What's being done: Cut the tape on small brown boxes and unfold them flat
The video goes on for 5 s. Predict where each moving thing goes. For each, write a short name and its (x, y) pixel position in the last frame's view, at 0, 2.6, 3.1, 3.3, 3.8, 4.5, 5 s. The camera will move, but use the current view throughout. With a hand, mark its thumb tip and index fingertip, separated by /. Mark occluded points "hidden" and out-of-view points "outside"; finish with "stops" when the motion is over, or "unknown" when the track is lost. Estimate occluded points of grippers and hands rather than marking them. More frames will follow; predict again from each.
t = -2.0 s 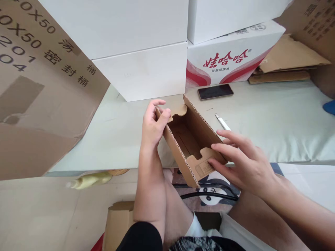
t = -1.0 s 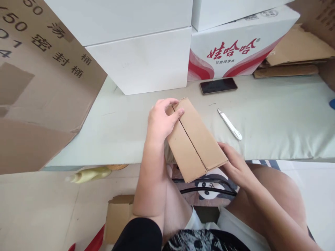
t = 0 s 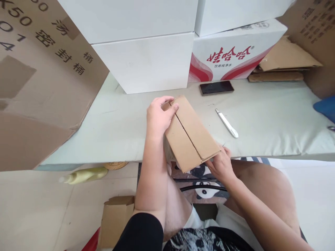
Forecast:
small brown cardboard box: (189, 135) (213, 116) (210, 116) (213, 115) (215, 115) (210, 115) (214, 115)
white utility knife: (227, 123) (227, 123) (227, 123) (237, 117) hidden (258, 132) (309, 127)
left hand: (176, 105)/(175, 100) (189, 111)/(186, 117) (204, 123)/(206, 112) (207, 121)/(212, 112) (212, 121)/(214, 108) (212, 122)/(215, 111) (209, 121)/(212, 109)
right hand: (204, 155)/(204, 147) (223, 119)/(221, 101) (225, 119)/(227, 113) (230, 119)/(228, 120) (262, 121)/(252, 120) (228, 122)/(220, 119) (283, 121)/(276, 111)

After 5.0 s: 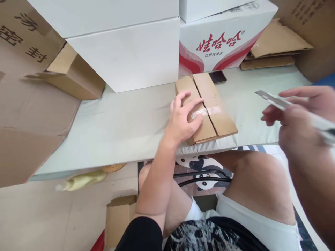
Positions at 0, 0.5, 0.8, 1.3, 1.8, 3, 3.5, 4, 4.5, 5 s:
small brown cardboard box: (205, 109) (200, 108) (203, 109) (202, 103) (197, 104) (204, 111) (206, 114) (217, 123) (221, 145) (235, 139)
white utility knife: (298, 114) (227, 105) stops
left hand: (200, 115)/(203, 103) (210, 117)/(203, 110) (190, 112)/(195, 93) (201, 114)/(208, 105) (212, 126)/(227, 128) (169, 115)/(172, 99) (171, 101)/(176, 104) (179, 120)/(183, 108) (188, 129)/(195, 115) (188, 128)/(198, 124)
right hand: (273, 109)/(266, 99) (241, 117)/(234, 109) (223, 141)/(213, 136) (227, 126)/(225, 108) (230, 131)/(209, 124) (249, 143)/(241, 143) (241, 139)/(239, 131) unknown

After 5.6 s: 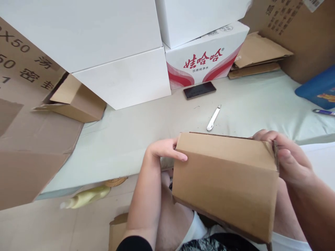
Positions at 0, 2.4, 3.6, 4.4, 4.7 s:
small brown cardboard box: (226, 185) (266, 51) stops
small brown cardboard box: (75, 100) (75, 100) (85, 105) (174, 124) (179, 123)
left hand: (187, 161)/(197, 148) (185, 115)/(184, 118) (78, 106)/(76, 118) (220, 122)/(220, 126) (231, 129)/(219, 138)
right hand: (285, 151)/(267, 154) (229, 114)/(232, 107) (229, 121)/(230, 116) (225, 140)/(228, 124) (224, 136)/(223, 138)

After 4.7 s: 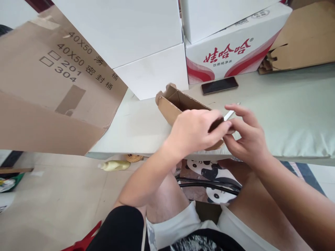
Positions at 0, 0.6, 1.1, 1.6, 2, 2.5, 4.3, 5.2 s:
small brown cardboard box: (184, 113) (180, 121) (185, 112) (189, 108) (192, 106) (195, 110) (206, 103) (205, 104)
left hand: (227, 122)/(216, 129) (159, 112)/(157, 102) (165, 108)/(156, 93) (184, 98)/(169, 89) (189, 103)/(183, 97) (182, 99)/(177, 94) (183, 112)/(183, 117) (199, 113)/(198, 105)
right hand: (225, 130)/(222, 131) (212, 129)/(211, 124) (209, 121)/(208, 108) (210, 121)/(210, 108) (215, 128)/(213, 116) (212, 133)/(209, 126) (219, 119)/(211, 103) (226, 116)/(228, 114)

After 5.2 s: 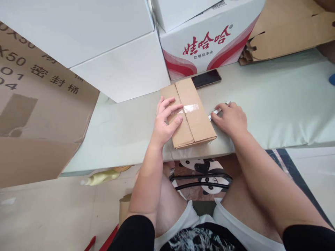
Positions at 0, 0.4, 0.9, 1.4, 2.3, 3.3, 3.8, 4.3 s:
small brown cardboard box: (187, 114) (188, 113) (192, 113) (191, 114) (198, 114) (190, 106) (194, 119) (179, 112)
white utility knife: (217, 112) (226, 113) (263, 103) (226, 127) (277, 116) (226, 101) stops
left hand: (183, 118)/(182, 107) (183, 119)/(179, 103) (186, 120)/(181, 104) (194, 121)/(186, 105) (195, 125)/(195, 113) (207, 141)/(186, 133) (170, 117)/(166, 133) unknown
right hand: (212, 114)/(214, 111) (226, 111)/(223, 99) (252, 93)/(247, 96) (197, 114)/(197, 111) (260, 113)/(274, 108) (202, 132)/(200, 128) unknown

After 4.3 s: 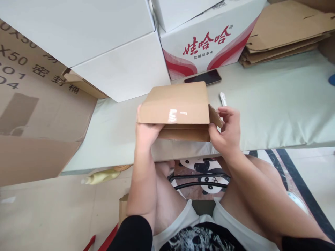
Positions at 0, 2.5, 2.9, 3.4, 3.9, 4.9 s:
small brown cardboard box: (179, 112) (182, 144) (187, 133) outside (256, 38) (256, 38)
right hand: (209, 126)/(216, 111) (221, 117)/(235, 97) (223, 131)/(214, 125) (327, 122)/(321, 106) (242, 90)/(243, 89) (232, 116)/(239, 105)

